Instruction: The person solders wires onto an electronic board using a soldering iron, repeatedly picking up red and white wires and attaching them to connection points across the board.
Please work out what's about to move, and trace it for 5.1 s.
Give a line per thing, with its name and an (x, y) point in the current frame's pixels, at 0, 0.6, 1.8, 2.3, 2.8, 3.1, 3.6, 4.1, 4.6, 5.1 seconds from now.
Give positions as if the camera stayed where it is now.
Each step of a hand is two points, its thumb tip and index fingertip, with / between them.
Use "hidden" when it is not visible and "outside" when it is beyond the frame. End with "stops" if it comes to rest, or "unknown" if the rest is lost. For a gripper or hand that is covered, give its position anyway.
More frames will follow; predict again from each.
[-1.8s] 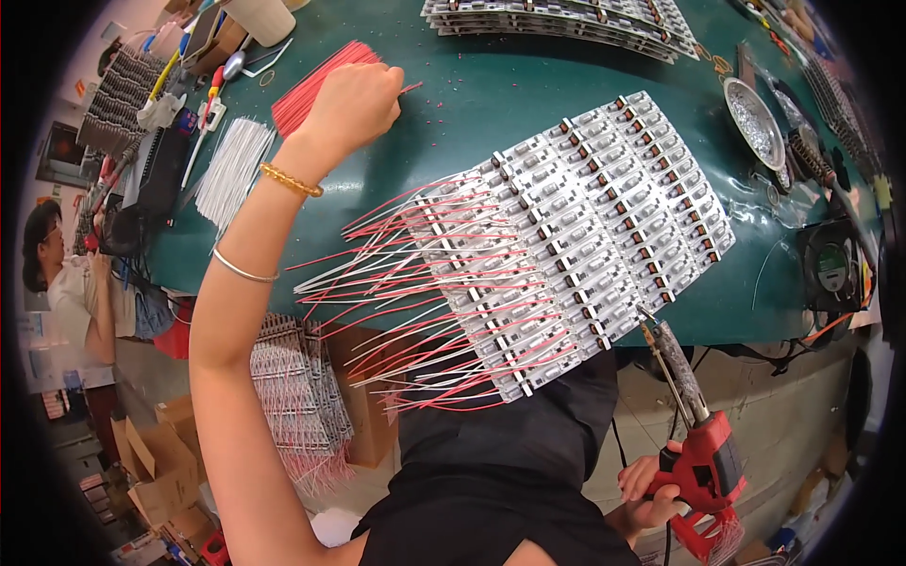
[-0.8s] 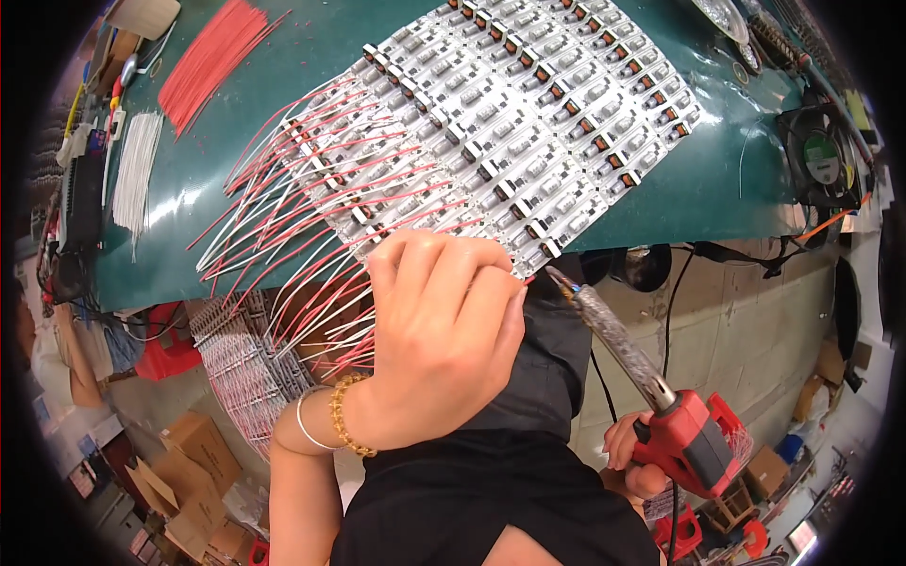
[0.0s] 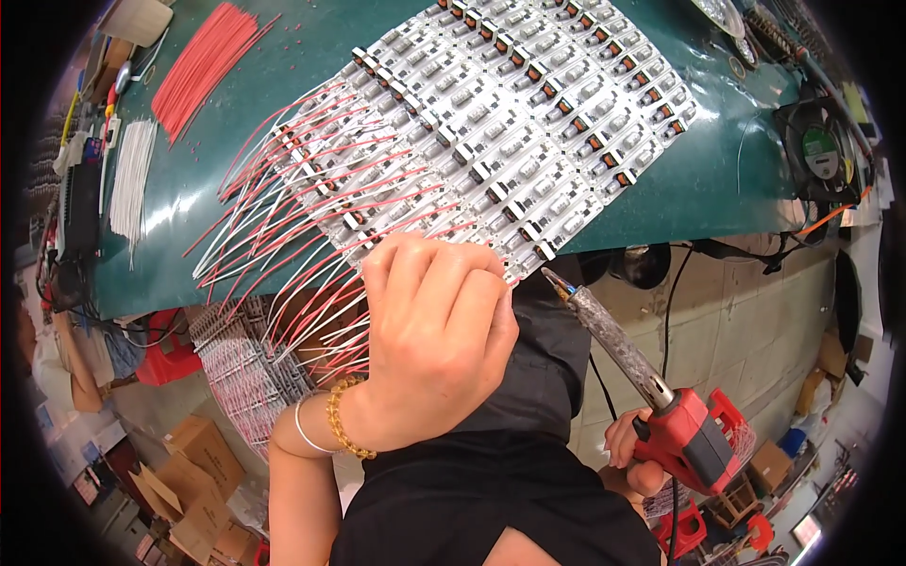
red soldering gun: (682, 424) (738, 298) (748, 285) (751, 284) (827, 208) (685, 118) (649, 143) (678, 133) (671, 153) (654, 187)
small bunch of red wires: hidden hidden (193, 1) (223, 37) (355, 56) (369, 65) (371, 65) (362, 65) (378, 66) (378, 67)
left hand: (485, 295)/(494, 292) (216, 117)/(206, 101) (220, 48)/(220, 43) (246, 46)/(243, 42) (405, 40)/(380, 51) (410, 47)/(386, 59) (407, 50)/(384, 62) (398, 46)/(375, 54) (416, 54)/(401, 58) (415, 58)/(399, 59)
right hand: (649, 489)/(630, 431) (720, 379)/(694, 288) (729, 352)/(700, 273) (732, 352)/(704, 266) (784, 311)/(719, 180) (731, 211)/(650, 158) (647, 225)/(625, 202) (691, 217)/(633, 172) (696, 244)/(631, 195) (636, 257)/(621, 264)

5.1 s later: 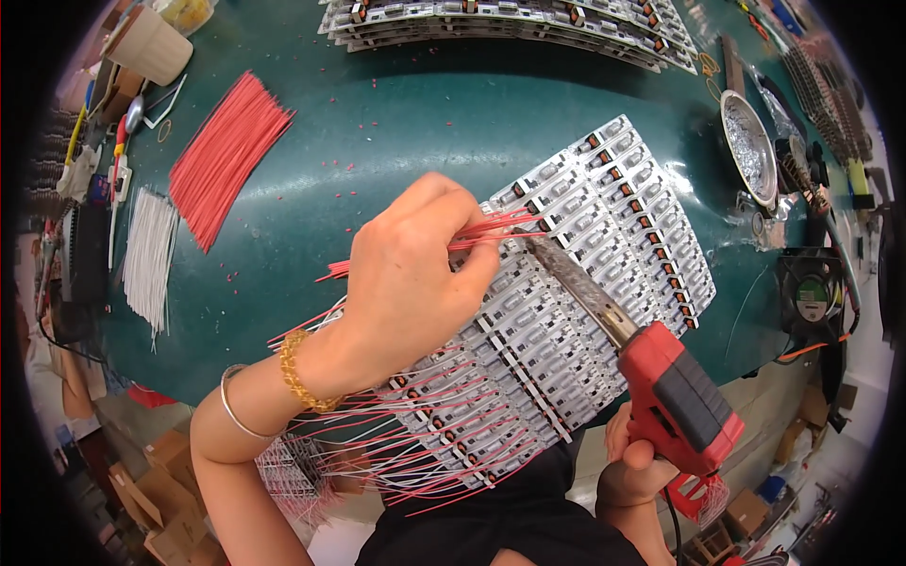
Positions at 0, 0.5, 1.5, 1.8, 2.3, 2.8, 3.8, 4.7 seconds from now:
red soldering gun: (658, 368) (678, 380) (666, 385) (680, 384) (695, 401) (677, 396) (693, 416) (682, 425)
small bunch of red wires: (447, 241) (443, 244) (441, 260) (438, 261) (446, 256) (447, 280) (452, 295) (455, 295)
left hand: (485, 236)/(469, 237) (475, 234)/(466, 235) (498, 251)/(484, 245) (496, 253)/(484, 247) (484, 253)/(473, 251) (504, 268)/(492, 266) (510, 290)/(506, 289) (517, 293)/(508, 290)
right hand: (631, 437)/(618, 415) (653, 472)/(640, 376) (616, 466)/(631, 403) (637, 475)/(647, 392) (670, 482)/(655, 391) (653, 479)/(635, 402) (668, 487)/(649, 401) (646, 498)/(642, 408)

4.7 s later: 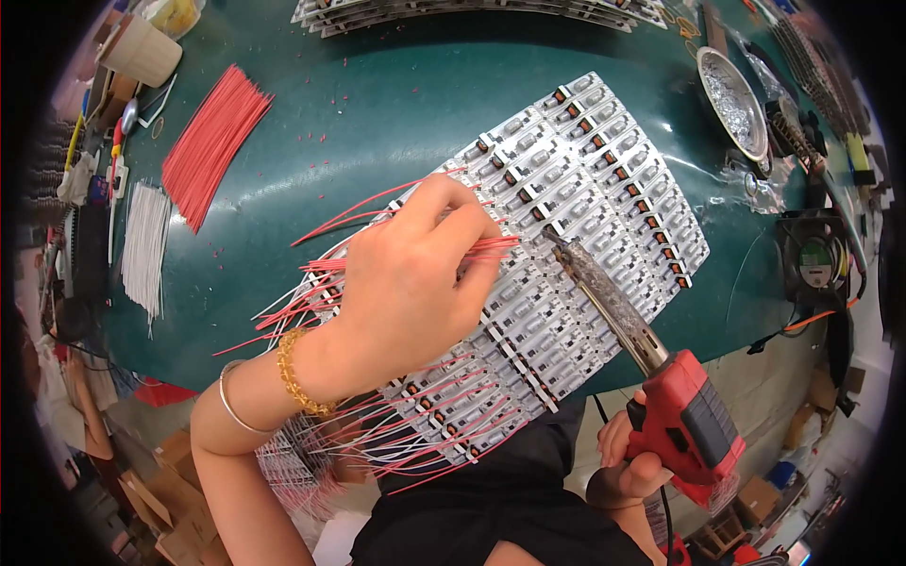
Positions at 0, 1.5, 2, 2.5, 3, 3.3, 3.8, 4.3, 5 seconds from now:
red soldering gun: (681, 395) (676, 407) (688, 416) (665, 411) (674, 415) (688, 420) (671, 421) (681, 424) (669, 434)
small bunch of red wires: (422, 255) (428, 264) (448, 289) (453, 301) (454, 300) (457, 302) (459, 305) (460, 306) (467, 322)
left hand: (487, 251)/(476, 246) (497, 266)/(490, 265) (529, 277)/(512, 276) (521, 278)/(508, 279) (522, 272)/(512, 277) (527, 288)/(513, 294) (530, 291)/(516, 294) (532, 290)/(518, 292) (535, 313)/(528, 312)
right hand: (643, 477)/(638, 379) (643, 485)/(635, 391) (660, 490)/(645, 397) (641, 478)/(612, 454) (639, 491)/(633, 402) (658, 492)/(646, 401) (637, 493)/(630, 417) (648, 496)/(641, 410) (644, 496)/(620, 463)

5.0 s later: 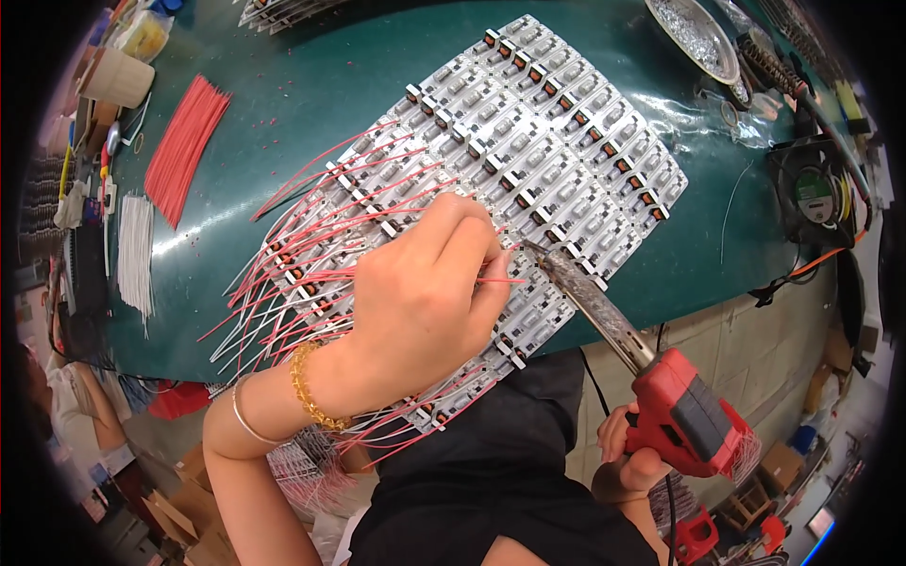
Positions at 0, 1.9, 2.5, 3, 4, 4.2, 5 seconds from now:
red soldering gun: (671, 393) (684, 412) (699, 409) (687, 420) (706, 408) (708, 395) (700, 399)
small bunch of red wires: (419, 276) (428, 286) (443, 284) (464, 309) hidden hidden hidden
left hand: (493, 261)/(482, 258) (508, 273)/(500, 272) (483, 277)/(460, 251) (515, 287)/(516, 293) (497, 284)/(493, 273) (238, 142)/(230, 132) (202, 110)/(200, 115)
right hand: (645, 467)/(620, 431) (643, 490)/(642, 395) (673, 478)/(654, 388) (661, 494)/(643, 399) (679, 477)/(667, 389) (689, 462)/(675, 378) (675, 459)/(668, 382)

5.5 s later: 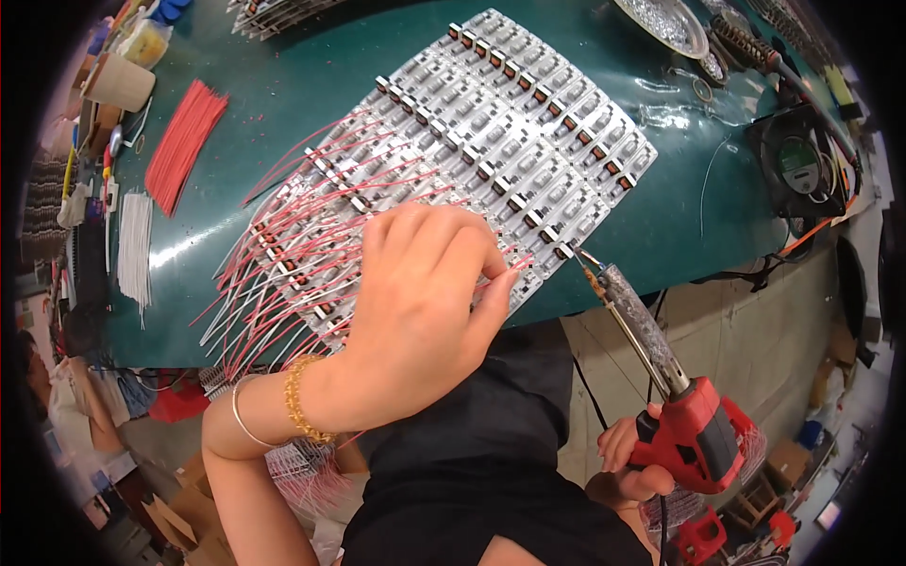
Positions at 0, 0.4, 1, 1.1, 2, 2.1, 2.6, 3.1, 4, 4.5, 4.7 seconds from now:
red soldering gun: (691, 417) (666, 416) (680, 421) (682, 421) (677, 425) (670, 421) (723, 371) (832, 274) (776, 311) (740, 275) (656, 202)
single red wire: (456, 300) (464, 306) (466, 307) (464, 307) (478, 315) (473, 315) hidden hidden hidden hidden hidden
small bunch of white wires: hidden hidden hidden hidden hidden hidden hidden (139, 234) (136, 217) (215, 169) (282, 142)
left hand: (498, 277)/(490, 271) (493, 282)/(489, 280) (496, 278)/(491, 279) (495, 276)/(490, 280) (517, 299)/(522, 296) (514, 298)/(519, 295) (285, 227)/(271, 205) (156, 227)/(155, 223) (139, 232)/(144, 223) (235, 171)/(230, 181) (317, 119)/(305, 136)
right hand: (666, 493)/(659, 388) (648, 476)/(617, 463) (643, 495)/(625, 421) (650, 492)/(640, 395) (653, 484)/(619, 467) (646, 486)/(631, 419) (685, 429)/(698, 345) (779, 333)/(756, 348) (739, 377)/(736, 312) (694, 395)/(702, 261) (633, 351)/(622, 218)

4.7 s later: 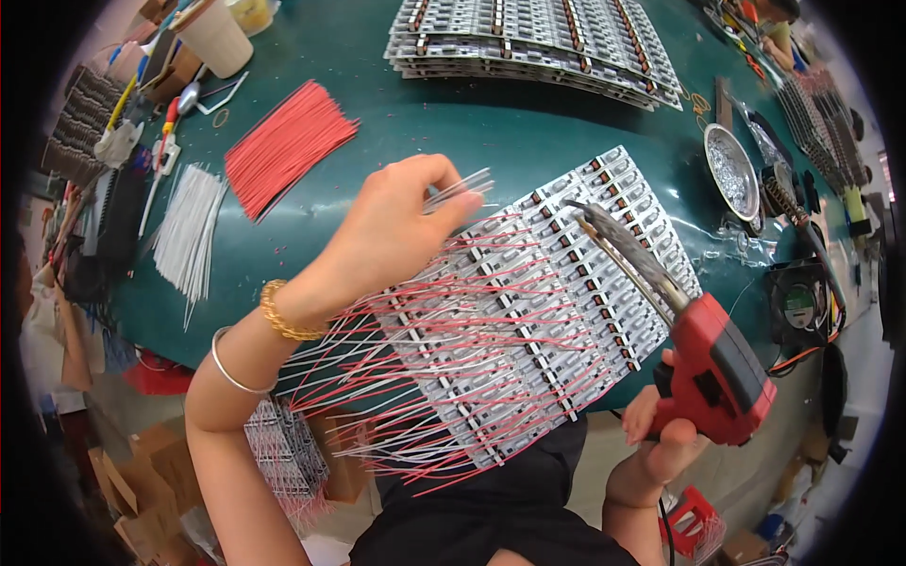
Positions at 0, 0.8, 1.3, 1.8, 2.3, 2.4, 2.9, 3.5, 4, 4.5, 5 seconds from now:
red soldering gun: (708, 347) (664, 310) (664, 314) (770, 330) (809, 313) (785, 338) (672, 337) (677, 355) (682, 367) (661, 376) (673, 372)
small bunch of white wires: (425, 205) (441, 225) (441, 224) (440, 221) (455, 209) (468, 220) (455, 234) (455, 233) (450, 240) stops
left hand: (470, 199)/(448, 208) (496, 212)/(481, 212) (498, 212)/(482, 215) (498, 209)/(484, 210) (505, 209)/(487, 208) (507, 218)/(491, 215) (503, 227)/(488, 226) (510, 226)/(496, 225) (517, 243)/(506, 238) stops
right hand: (685, 437)/(676, 346) (657, 389)/(635, 346) (653, 394)/(638, 339) (750, 410)/(735, 336) (791, 367)/(772, 314) (763, 408)/(734, 338) (667, 412)/(632, 366) (662, 436)/(637, 365) (671, 443)/(637, 377) (622, 458)/(631, 395) (651, 454)/(632, 378)

